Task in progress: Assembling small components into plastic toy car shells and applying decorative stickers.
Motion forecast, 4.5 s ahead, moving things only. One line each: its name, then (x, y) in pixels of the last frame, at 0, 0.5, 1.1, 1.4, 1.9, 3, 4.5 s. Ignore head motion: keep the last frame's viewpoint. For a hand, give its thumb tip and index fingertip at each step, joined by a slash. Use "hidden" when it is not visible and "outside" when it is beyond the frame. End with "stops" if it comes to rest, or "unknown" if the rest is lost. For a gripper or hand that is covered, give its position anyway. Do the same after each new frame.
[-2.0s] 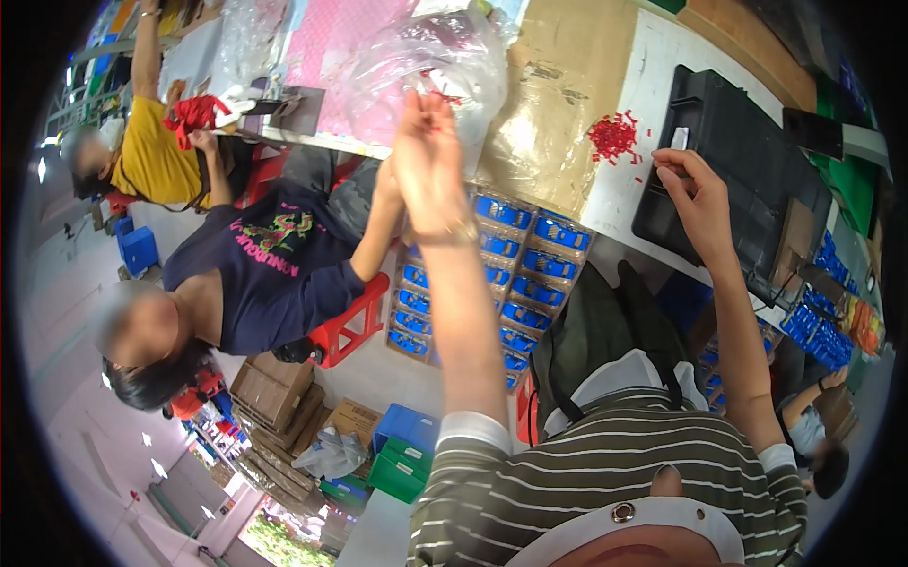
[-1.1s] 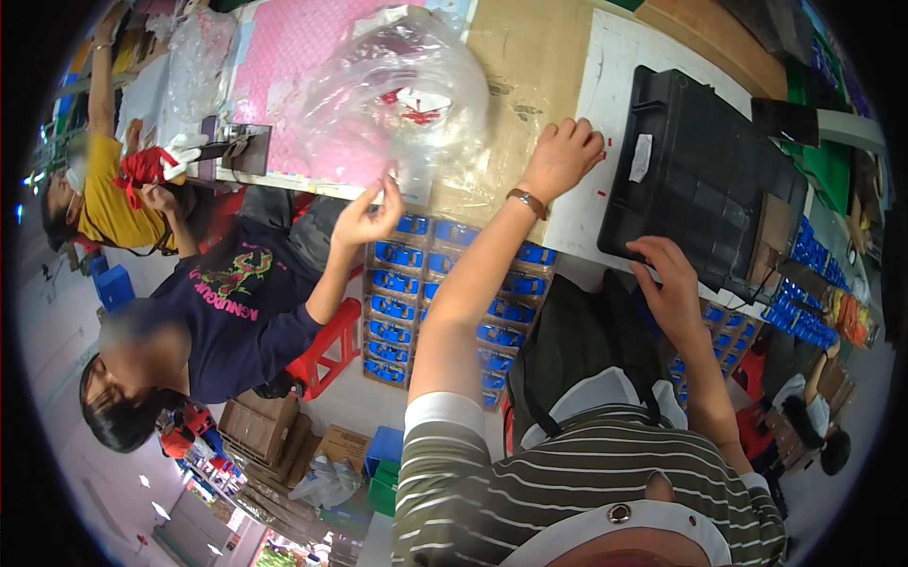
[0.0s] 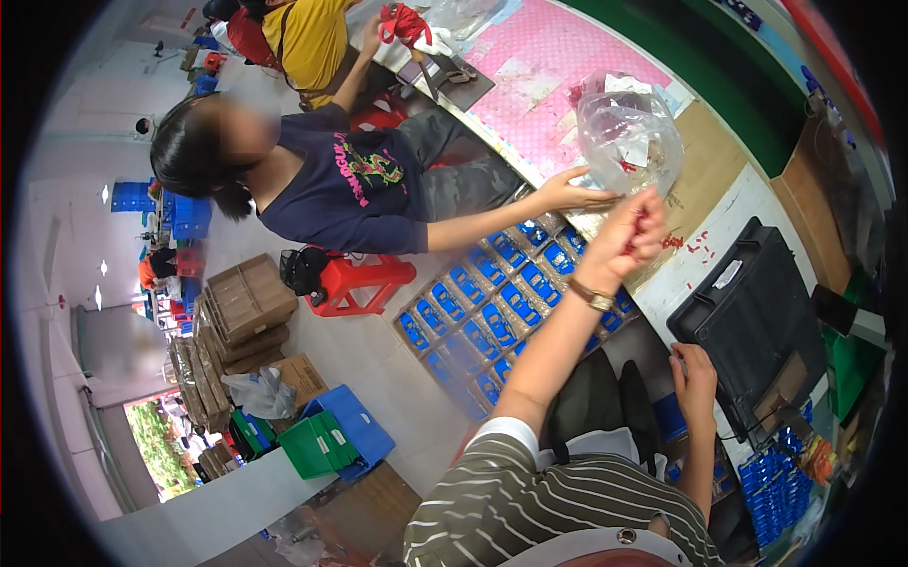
handful of small red parts: (640, 227) (509, 91) (515, 56) (521, 51) (519, 60) stops
left hand: (646, 185)/(642, 213) (504, 73)/(506, 80) (501, 47)/(505, 55) (501, 38)/(500, 52) (506, 43)/(509, 47) (662, 248)/(664, 215) (685, 256)/(684, 252)
right hand: (677, 360)/(679, 348) (667, 379)/(671, 367) (672, 410)/(677, 399) (675, 410)/(680, 398) (673, 411)/(677, 401) (678, 387)/(679, 376) (682, 405)/(687, 394)

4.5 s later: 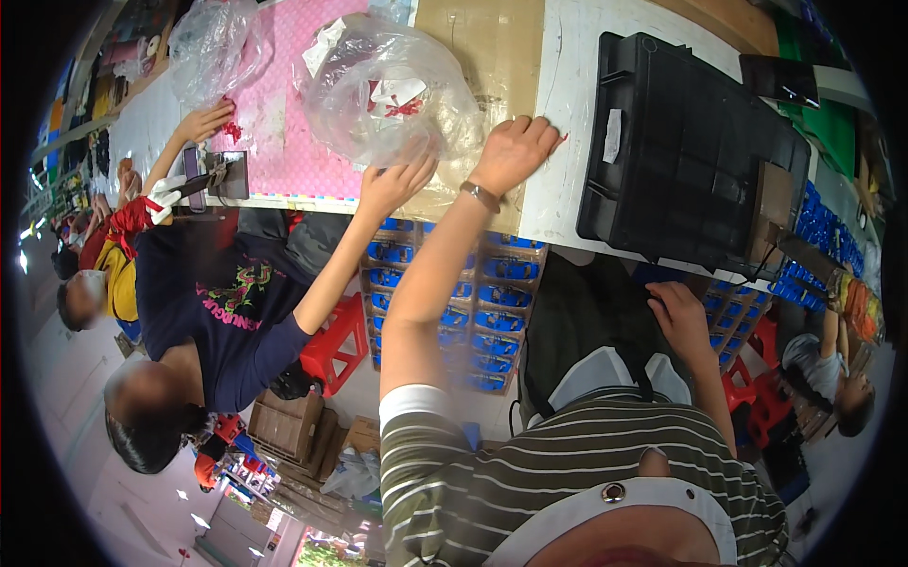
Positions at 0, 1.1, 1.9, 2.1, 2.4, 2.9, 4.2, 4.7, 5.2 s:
handful of small red parts: (553, 139) (209, 123) (232, 131) stops
left hand: (550, 140)/(545, 137) (226, 117)/(231, 110) (205, 144)/(227, 134) (220, 136)/(242, 136) (516, 139)/(504, 131) (553, 138)/(553, 126) (452, 176)/(455, 178) (494, 165)/(488, 166) (233, 110)/(236, 111)
right hand: (655, 303)/(654, 288) (654, 296)/(651, 282) (643, 303)/(642, 287) (646, 310)/(645, 293) (652, 315)/(652, 297) (661, 322)/(661, 307) (639, 308)/(637, 290) (507, 159)/(502, 98) (406, 63)/(381, 29)

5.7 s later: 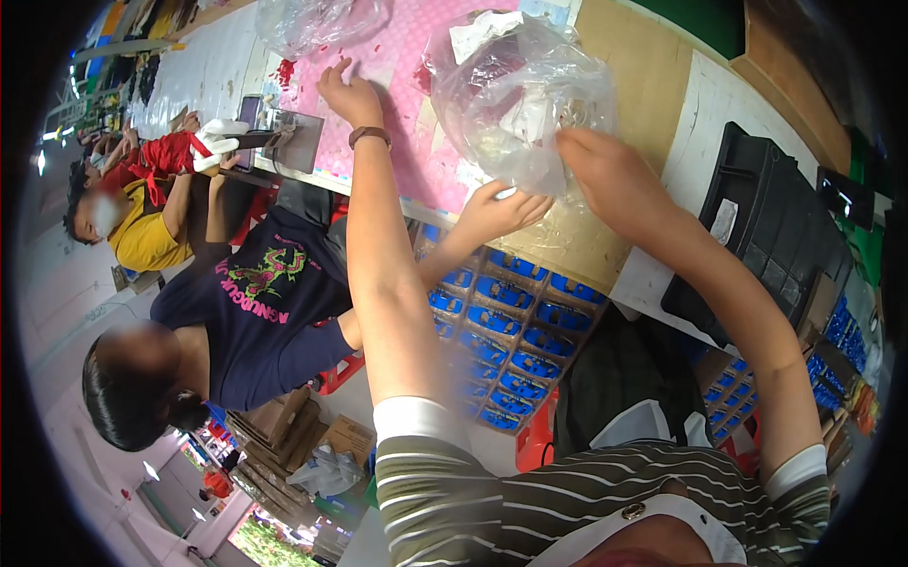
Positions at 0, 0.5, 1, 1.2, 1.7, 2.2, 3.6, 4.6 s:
clear plastic bag of red parts: (518, 102) (522, 107) (524, 95) (530, 100) (647, 205) (708, 399) (860, 341) (867, 341)
red plastic stool: hidden hidden hidden hidden hidden hidden (772, 522) (570, 440)
left hand: (346, 79)/(348, 62) (345, 85)/(330, 68) (508, 122)/(487, 108) (490, 127)/(494, 117) (697, 286)/(712, 283) (698, 528)/(699, 526) (705, 458)/(708, 446) (611, 391)/(587, 398)
right hand: (572, 169)/(564, 156) (546, 119)/(540, 99) (566, 139)/(558, 113) (577, 157)/(570, 119) (676, 200)/(678, 152) (712, 429)/(719, 402) unknown

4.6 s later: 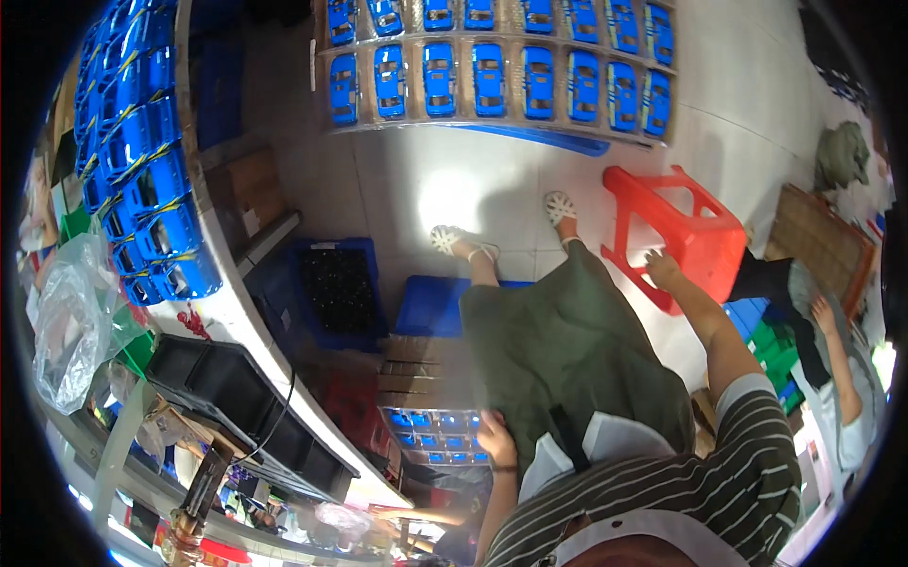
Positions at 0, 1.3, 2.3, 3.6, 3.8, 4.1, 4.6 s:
red plastic stool: (681, 234) (482, 208) hidden hidden hidden hidden hidden
small red plastic piece: hidden hidden hidden hidden (200, 288) (185, 281) (145, 261)
left hand: (480, 413)/(501, 420) (374, 406)/(384, 392) (529, 300)/(534, 289) (372, 398)/(349, 394) (363, 394)/(340, 388) (343, 387)/(322, 383) (213, 297)/(189, 315)
right hand: (648, 272)/(648, 266) (382, 234)/(387, 238) (498, 165)/(505, 171) (189, 298)/(185, 300) (194, 282)/(196, 276) (183, 286)/(182, 284) (140, 264)/(154, 258)

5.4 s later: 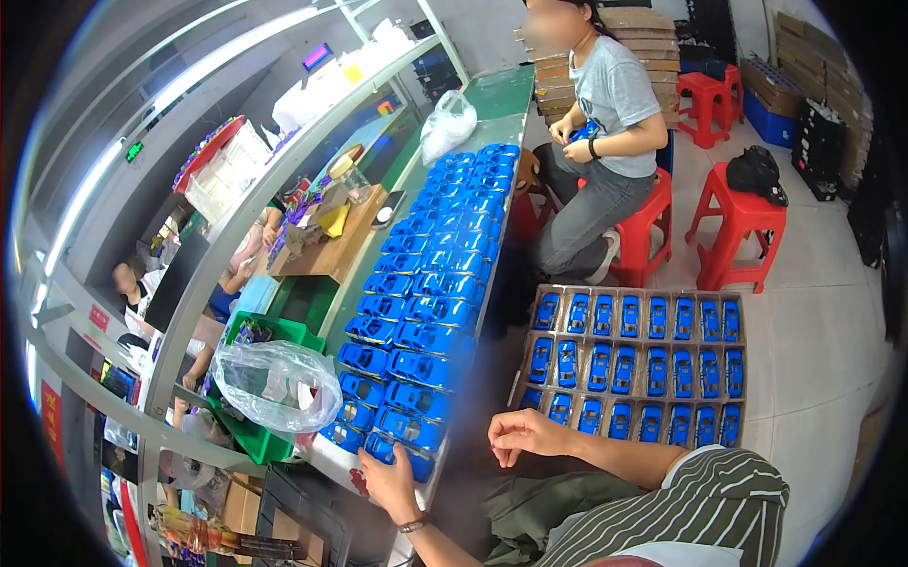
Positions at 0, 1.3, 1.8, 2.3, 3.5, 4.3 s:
blue toy car shell: (399, 456) (465, 560) outside outside outside outside
small red plastic piece: (495, 449) (419, 565) outside outside hidden outside
left hand: (396, 448)/(357, 452) outside/(416, 558) outside outside outside outside
right hand: (496, 442)/(496, 447) (417, 564)/(419, 555) outside outside outside outside

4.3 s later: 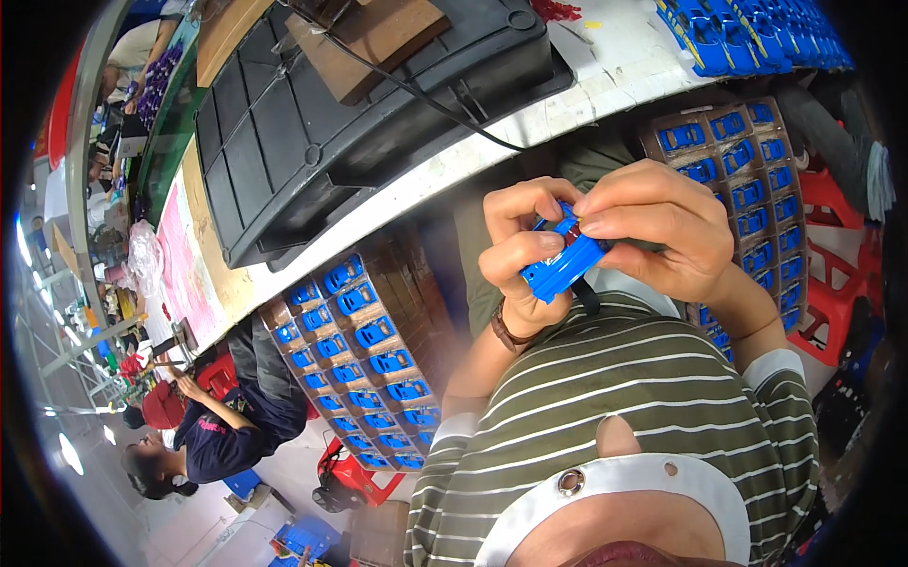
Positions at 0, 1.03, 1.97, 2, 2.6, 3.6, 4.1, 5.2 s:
blue toy car shell: (565, 255) (542, 201) (520, 45) (514, 38) (467, 18) (483, 32) (480, 36) (478, 38)
left hand: (589, 271)/(543, 237) (494, 176)/(464, 125) (397, 52)/(430, 29) (392, 46)/(426, 24) (357, 38)/(394, 26) (351, 52)/(389, 43) (350, 48)/(379, 44) (347, 51)/(379, 41)
right hand: (594, 268)/(595, 223) (569, 275)/(603, 190) (526, 139)/outside (521, 129)/outside (437, 109)/outside (463, 173)/outside (448, 175)/outside (447, 181)/outside

